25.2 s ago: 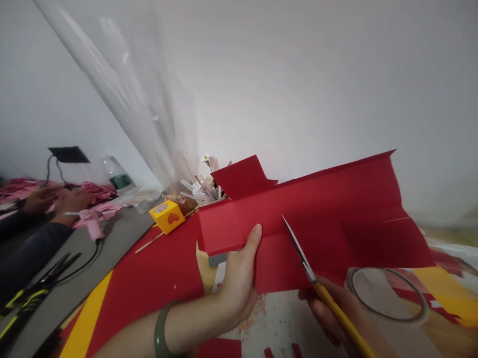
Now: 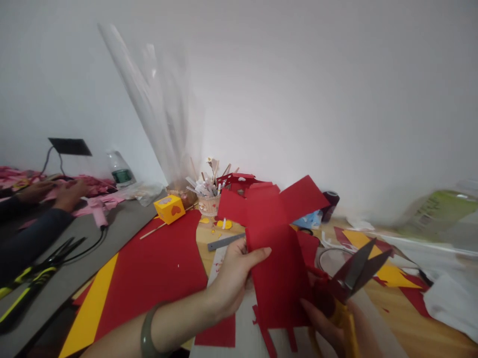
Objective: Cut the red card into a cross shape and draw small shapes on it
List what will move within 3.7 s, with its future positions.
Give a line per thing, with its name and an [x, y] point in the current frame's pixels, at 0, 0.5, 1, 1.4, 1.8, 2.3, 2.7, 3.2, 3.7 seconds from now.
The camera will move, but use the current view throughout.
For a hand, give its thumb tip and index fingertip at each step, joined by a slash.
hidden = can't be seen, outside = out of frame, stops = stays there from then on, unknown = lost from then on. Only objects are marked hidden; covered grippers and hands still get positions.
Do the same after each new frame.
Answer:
cross-shaped red card: [275, 244] [289, 246] [291, 241] [296, 255] [283, 238] [266, 213] [278, 222] [279, 225] [274, 223]
yellow-handled scissors: hidden hidden [379, 288] [380, 290] hidden hidden hidden [306, 292] hidden
left hand: [279, 247]/[273, 241] [213, 201]/[246, 212] [244, 249]/[257, 240] [265, 285]/[267, 275] [261, 232]/[262, 233] [257, 220]/[252, 224] [265, 232]/[258, 230] [267, 235]/[260, 234] [263, 234]/[258, 235]

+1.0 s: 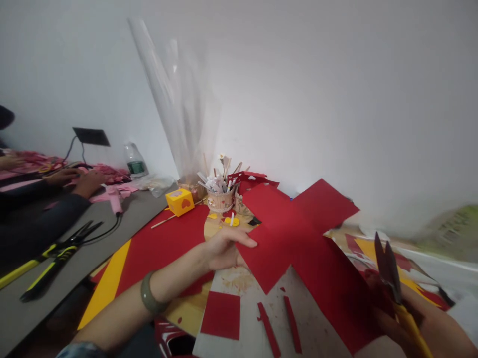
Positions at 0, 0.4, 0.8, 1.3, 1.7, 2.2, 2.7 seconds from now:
cross-shaped red card: [302, 244] [307, 259] [296, 240] [281, 213] [294, 223] [294, 226] [289, 223]
yellow-handled scissors: [396, 301] [396, 304] hidden hidden hidden [318, 296] hidden
left hand: [256, 247]/[269, 240] [277, 284]/[278, 274] [273, 232]/[273, 233] [270, 220]/[265, 223] [280, 231]/[271, 229] [282, 234]/[273, 234] [278, 233]/[271, 234]
right hand: [367, 307]/[360, 293] [374, 307]/[363, 281] unknown

